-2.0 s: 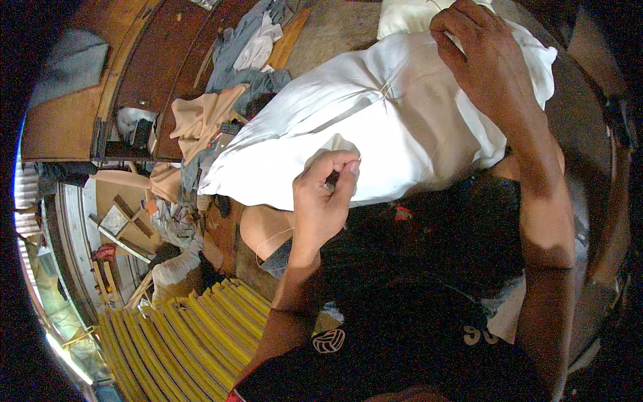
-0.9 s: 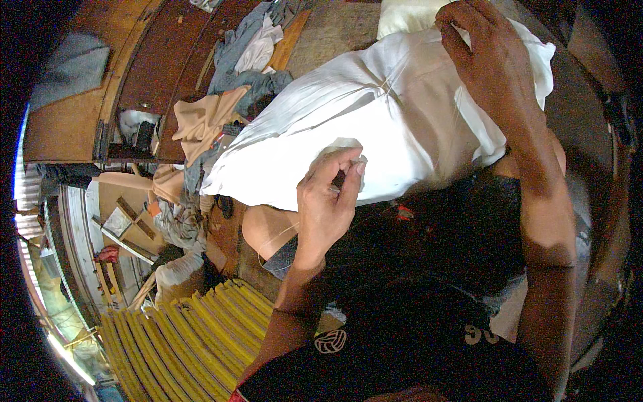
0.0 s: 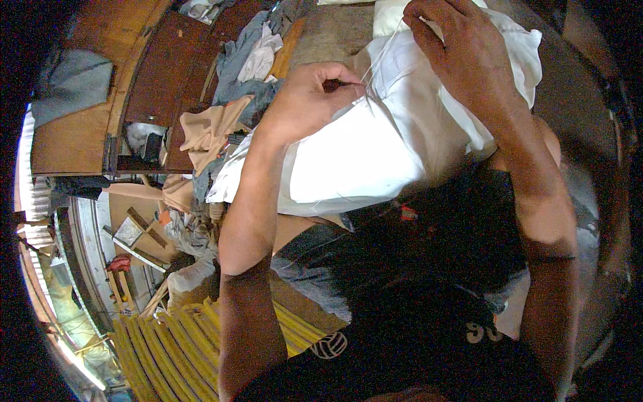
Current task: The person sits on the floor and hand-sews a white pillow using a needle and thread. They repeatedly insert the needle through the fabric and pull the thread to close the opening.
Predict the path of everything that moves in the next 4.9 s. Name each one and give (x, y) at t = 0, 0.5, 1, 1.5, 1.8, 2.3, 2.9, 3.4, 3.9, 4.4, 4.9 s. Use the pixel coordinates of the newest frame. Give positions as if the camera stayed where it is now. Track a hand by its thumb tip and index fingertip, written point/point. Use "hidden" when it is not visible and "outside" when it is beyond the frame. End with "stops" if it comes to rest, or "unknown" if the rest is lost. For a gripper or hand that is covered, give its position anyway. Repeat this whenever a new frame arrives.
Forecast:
curved sewing needle: hidden hidden hidden (400, 14) hidden hidden hidden hidden hidden hidden (381, 318)
white thread: (381, 55) (375, 57) (371, 62) (366, 65) (349, 61) (345, 63) (328, 51) (340, 42) (342, 46) (340, 53) (379, 211)
left hand: (359, 93)/(359, 94) (354, 72)/(355, 69) (354, 84)/(360, 67) (352, 72)/(356, 52) (339, 44)/(345, 32) (332, 37)/(337, 29) (292, 27)/(296, 21) outside (319, 11)/(327, 7) (321, 34)/(329, 29) (332, 105)/(330, 106)
right hand: (424, 24)/(424, 16) (416, 25)/(419, 19) (418, 25)/(418, 18) (406, 41)/(409, 37) (387, 55)/(393, 47) (358, 88)/(363, 82) (367, 85)/(369, 85) (373, 74)/(373, 67) (368, 142)/(379, 121) (394, 217)/(410, 209) (403, 342)/(398, 335)

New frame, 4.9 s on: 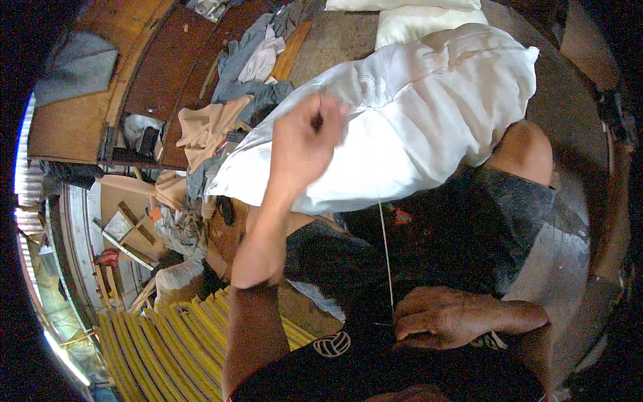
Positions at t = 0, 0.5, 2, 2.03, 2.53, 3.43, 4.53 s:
white pillow: (384, 121) (384, 121) (384, 121) (384, 121) (382, 133) (389, 121) (387, 121)
white thread: (383, 219) (371, 206) (383, 205) (382, 205) (365, 206) (378, 130) (390, 90)
left hand: (344, 112)/(341, 113) (370, 270)/(382, 259) (386, 246)/(399, 243) (385, 248)/(397, 245) (365, 241)/(374, 232) (336, 208)/(334, 197) (380, 100)/(372, 98)
right hand: (404, 347)/(400, 339) (421, 301)/(427, 286) (449, 275)/(453, 266) (452, 264)/(455, 254) (404, 104)/(401, 94) (429, 54)/(431, 50) (420, 69)/(423, 66)

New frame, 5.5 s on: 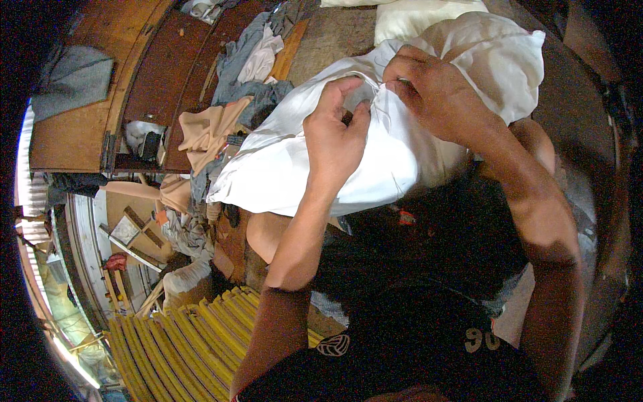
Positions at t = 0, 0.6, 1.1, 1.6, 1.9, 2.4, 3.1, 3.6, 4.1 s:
white thread: (376, 92) (373, 88) (350, 97) (343, 105) (345, 106) (339, 111) (323, 86) (314, 89) (323, 108)
left hand: (363, 103)/(359, 84) (360, 89)/(369, 89) (319, 92)/(333, 92) (294, 86)/(303, 96) (303, 87)/(312, 91) (299, 91)/(309, 95) (285, 96)/(292, 101) (261, 99)/(264, 100) (277, 98)/(273, 98)
right hand: (396, 84)/(395, 79) (396, 79)/(395, 74) (399, 72)/(403, 68) (408, 71)/(408, 71) (401, 77)/(401, 70) (387, 72)/(385, 66) (387, 79)/(389, 74) (393, 81)/(392, 75) (393, 77)/(397, 75)

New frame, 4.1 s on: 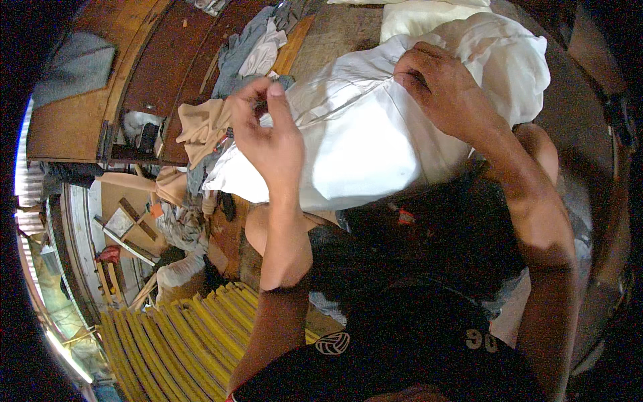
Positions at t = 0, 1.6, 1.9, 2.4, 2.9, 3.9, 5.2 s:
curved sewing needle: hidden hidden hidden (371, 106) (404, 77) (416, 40) (402, 77)
white thread: (334, 100) (343, 193) (358, 128) (364, 127) (347, 94) (374, 131) (366, 160)
left hand: (286, 88)/(282, 87) (300, 315)/(307, 303) (323, 232)/(326, 213) (344, 99)/(350, 94) (278, 95)/(292, 93) (355, 92)/(357, 76) (348, 106)/(347, 99)
right hand: (405, 74)/(409, 73) (405, 70)/(406, 65) (411, 48)/(398, 43) (377, 126)/(381, 113) (405, 110)/(403, 108) (401, 47)/(393, 50) (382, 84)/(381, 82)

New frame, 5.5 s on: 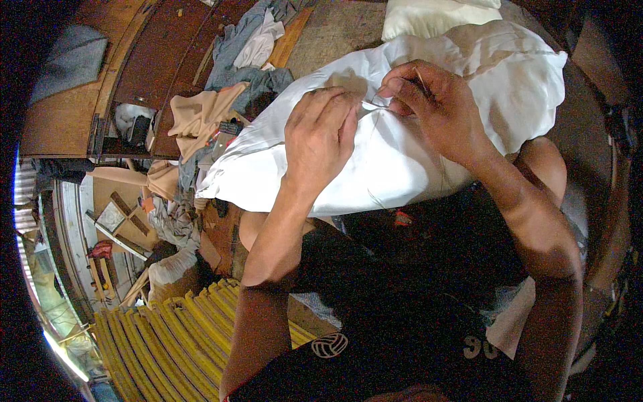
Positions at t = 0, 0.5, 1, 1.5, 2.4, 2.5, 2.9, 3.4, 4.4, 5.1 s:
curved sewing needle: (418, 77) (388, 91) (409, 66) (406, 68) (406, 69) (407, 70) (407, 72) (404, 73) (385, 109) hidden
white thread: (372, 171) (374, 167) (375, 168) (374, 168) (375, 169) (375, 170) (376, 170) (378, 171) (388, 167) (340, 150)
left hand: (353, 109)/(354, 100) (358, 107)/(353, 98) (364, 124)/(361, 115) (361, 122)/(359, 113) (363, 120)/(363, 110) (364, 122)/(364, 112) (364, 119)/(365, 111) (368, 120)/(367, 115) (376, 125)/(371, 117) (275, 200)/(262, 184)

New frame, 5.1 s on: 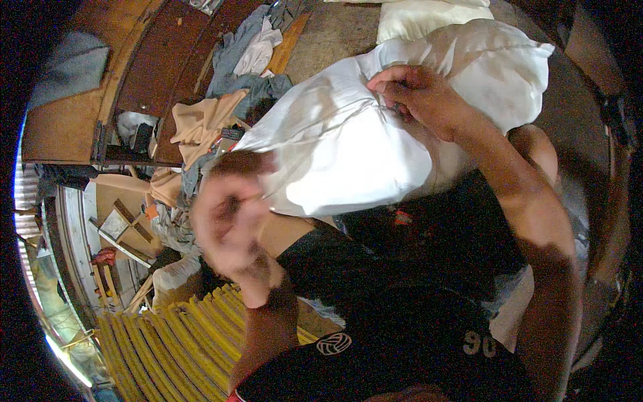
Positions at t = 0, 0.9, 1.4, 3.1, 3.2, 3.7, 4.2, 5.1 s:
white pillow: (382, 123) (357, 118) (357, 118) (357, 118) (357, 118) (357, 118) (371, 114) (367, 118)
curved sewing needle: hidden hidden hidden hidden hidden (426, 32) (393, 54) (353, 87)
white thread: (327, 151) (299, 222) (325, 179) (253, 219) (253, 219) (322, 213) (333, 225) (331, 226)
left hand: (263, 202)/(250, 186) (257, 328)/(250, 328) (316, 246)/(309, 231) (296, 249)/(297, 190) (298, 242)/(304, 186) (308, 98)/(308, 80) (336, 107)/(341, 97) (334, 107)/(337, 99)
right hand: (378, 94)/(368, 88) (392, 86)/(369, 82) (400, 71)/(374, 65) (342, 251)/(335, 237) (344, 243)/(337, 230) (426, 39)/(410, 39) (380, 62)/(375, 63) (376, 73)/(370, 76)

